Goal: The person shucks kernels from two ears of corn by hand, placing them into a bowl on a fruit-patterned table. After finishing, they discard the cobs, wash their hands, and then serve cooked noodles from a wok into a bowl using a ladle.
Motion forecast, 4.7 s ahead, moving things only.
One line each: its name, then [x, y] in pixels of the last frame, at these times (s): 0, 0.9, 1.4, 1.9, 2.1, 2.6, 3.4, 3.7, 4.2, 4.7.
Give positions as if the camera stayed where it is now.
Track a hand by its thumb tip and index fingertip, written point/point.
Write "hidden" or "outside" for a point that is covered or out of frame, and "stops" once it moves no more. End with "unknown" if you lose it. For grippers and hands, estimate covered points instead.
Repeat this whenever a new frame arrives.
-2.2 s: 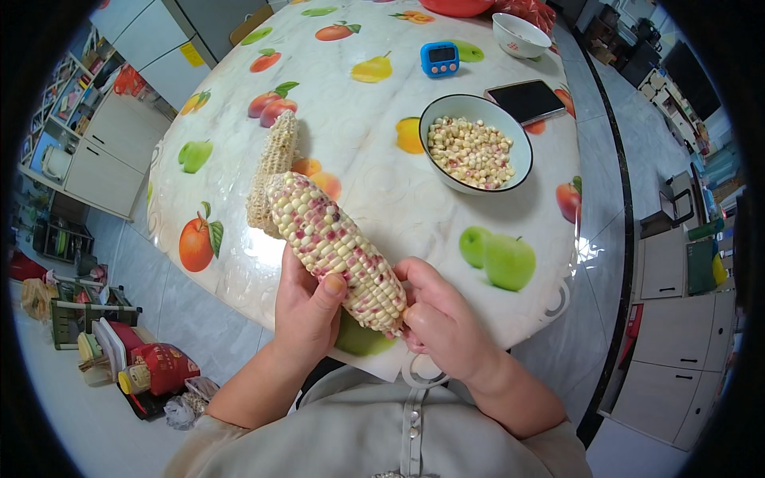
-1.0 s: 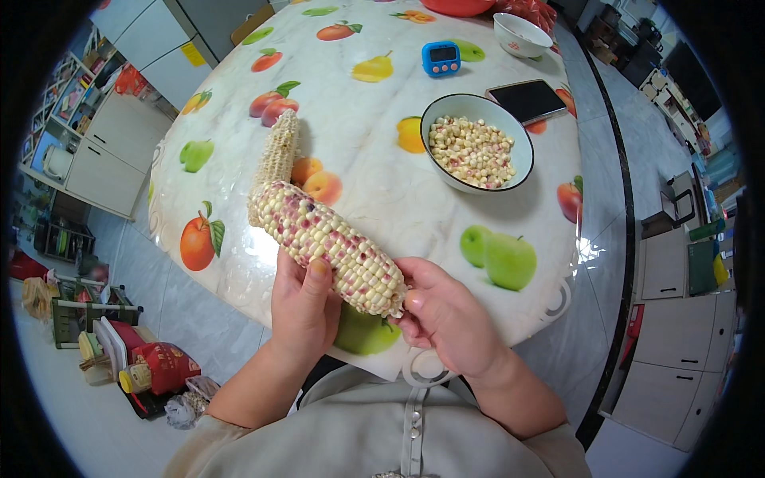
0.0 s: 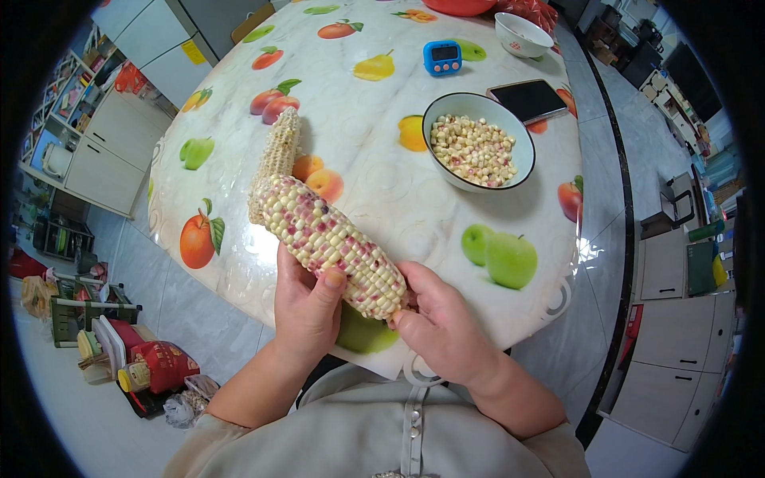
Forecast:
right hand: [392, 313]/[380, 282] [405, 311]/[375, 279] [406, 308]/[377, 282] [406, 309]/[378, 276] [401, 304]/[378, 277] [391, 309]/[377, 274] [404, 304]/[378, 278] [406, 294]/[379, 275] [399, 301]/[380, 279] [408, 300]/[380, 278]

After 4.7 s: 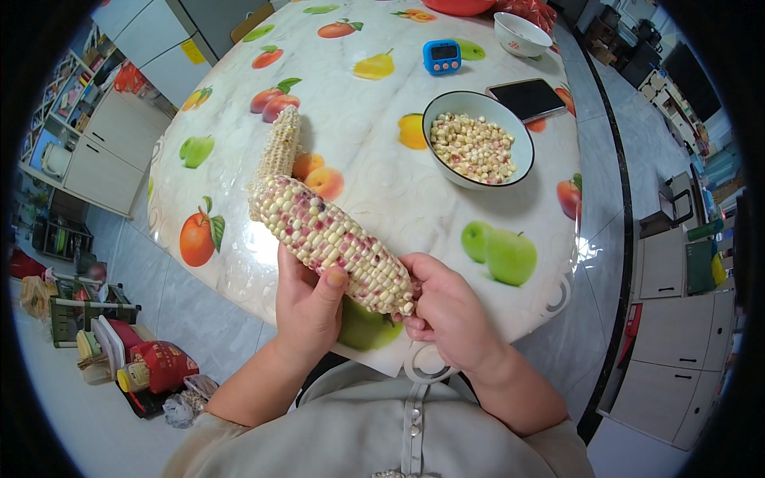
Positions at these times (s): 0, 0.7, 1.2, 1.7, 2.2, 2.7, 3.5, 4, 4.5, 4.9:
ear of corn with yellow and purple kernels: [335, 245] [330, 245] [330, 246] [330, 247] [335, 248] [334, 246] [318, 243] [318, 248] [334, 240] [335, 241]
left hand: [335, 269]/[315, 216] [331, 270]/[312, 216] [324, 261]/[314, 217] [332, 272]/[318, 216] [326, 263]/[324, 218] [324, 259]/[325, 214] [260, 247]/[316, 209] [282, 258]/[320, 220] [333, 260]/[319, 204] [334, 264]/[316, 205]
right hand: [409, 296]/[381, 275] [411, 299]/[378, 272] [407, 292]/[380, 269] [398, 293]/[378, 276] [408, 300]/[384, 286] [396, 288]/[381, 285] [566, 173]/[529, 143] [408, 268]/[389, 261] [415, 281]/[384, 262] [409, 281]/[381, 260]

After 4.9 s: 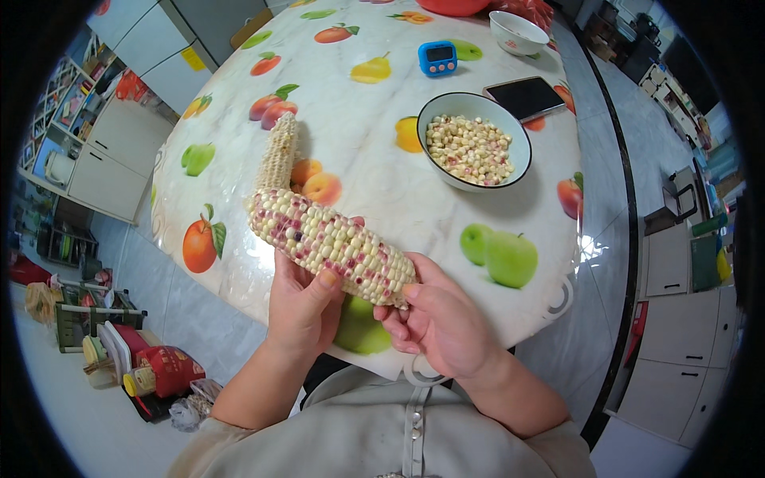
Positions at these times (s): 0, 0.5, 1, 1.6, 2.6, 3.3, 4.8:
left hand: [330, 269]/[314, 211] [339, 279]/[309, 211] [343, 282]/[312, 213] [333, 269]/[317, 211] [347, 288]/[311, 217] unknown
right hand: [407, 286]/[380, 264] [408, 285]/[382, 263] [406, 290]/[376, 265] [405, 290]/[376, 270] [404, 297]/[373, 270] [405, 293]/[373, 275] [409, 301]/[397, 267]

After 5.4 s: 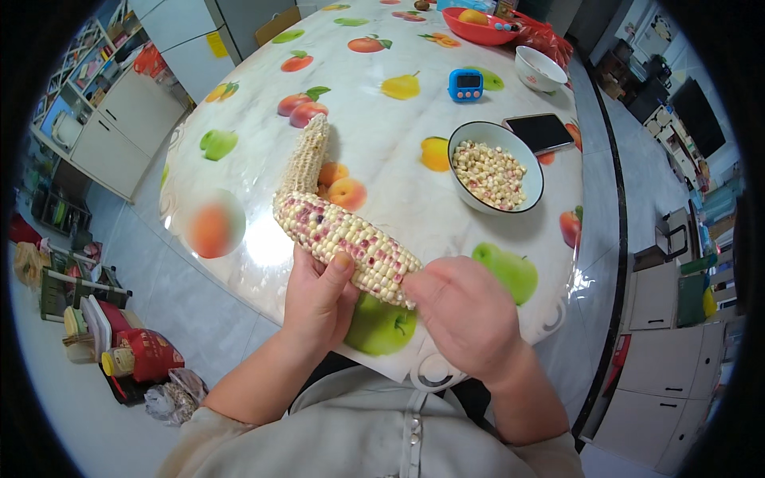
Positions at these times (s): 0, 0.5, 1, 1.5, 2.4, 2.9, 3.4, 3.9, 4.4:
ear of corn with yellow and purple kernels: [348, 247] [350, 247] [351, 251] [361, 247] [359, 251] [365, 266] [365, 257] [366, 262] [363, 266]
left hand: [339, 250]/[338, 214] [327, 248]/[342, 210] [343, 268]/[335, 205] [344, 256]/[348, 215] [364, 278]/[344, 216] [383, 309]/[338, 223] [371, 292]/[341, 214] [375, 303]/[339, 219] [368, 302]/[331, 213]
right hand: [422, 295]/[420, 279] [542, 189]/[541, 175] [503, 260]/[487, 274] [434, 286]/[404, 274] [433, 286]/[402, 274] [442, 288]/[412, 264] [446, 284]/[414, 264] [447, 283]/[415, 264] [443, 286]/[414, 276]

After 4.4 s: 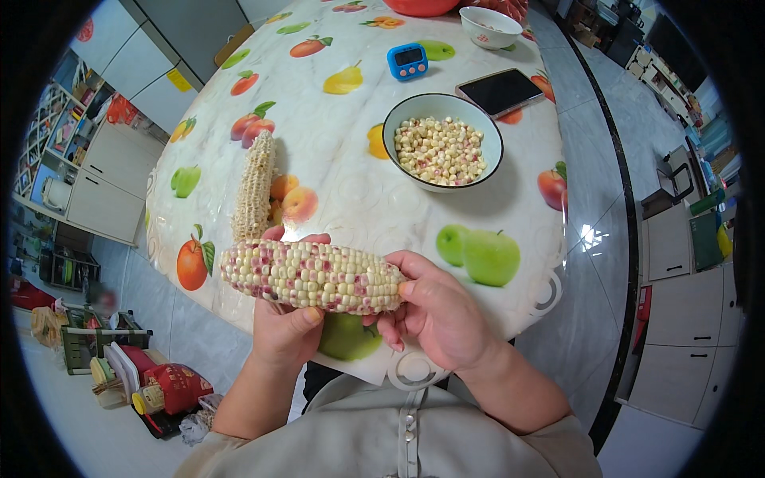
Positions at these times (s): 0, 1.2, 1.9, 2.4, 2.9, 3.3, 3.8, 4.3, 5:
ear of corn with yellow and purple kernels: [313, 276] [312, 270] [296, 266] [310, 269] [316, 266] [321, 260] [321, 268] stops
left hand: [316, 313]/[280, 228] [307, 302]/[283, 226] [264, 283]/[287, 234] [254, 267]/[304, 231] [281, 255]/[304, 220] [306, 265]/[309, 227] [310, 265]/[306, 225] [328, 265]/[303, 229] [324, 256]/[307, 225]
right hand: [401, 282]/[372, 275] [393, 293]/[368, 279] [406, 275]/[379, 273] [460, 122]/[445, 107] [415, 276]/[409, 285] [390, 293]/[367, 297] [375, 330]/[360, 324] [374, 334]/[367, 322] [384, 324]/[365, 323]

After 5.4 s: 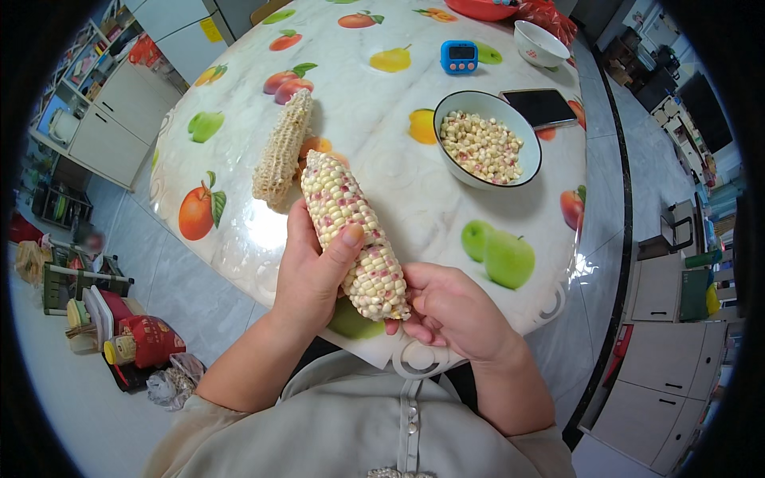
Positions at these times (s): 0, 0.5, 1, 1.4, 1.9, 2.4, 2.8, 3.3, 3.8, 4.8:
left hand: [355, 225]/[337, 193] [369, 234]/[336, 194] [360, 229]/[339, 194] [355, 224]/[339, 193] [371, 229]/[336, 192] [360, 224]/[337, 192] [348, 225]/[334, 192] [354, 233]/[335, 194] [344, 228]/[334, 193] [327, 236]/[333, 197]
right hand: [414, 307]/[380, 294] [396, 307]/[378, 294] [411, 303]/[382, 302] [409, 307]/[378, 298] [394, 311]/[380, 297] [403, 305]/[377, 296] [406, 297]/[378, 291] [394, 297]/[376, 288] [407, 295]/[380, 294] [401, 288]/[376, 293]

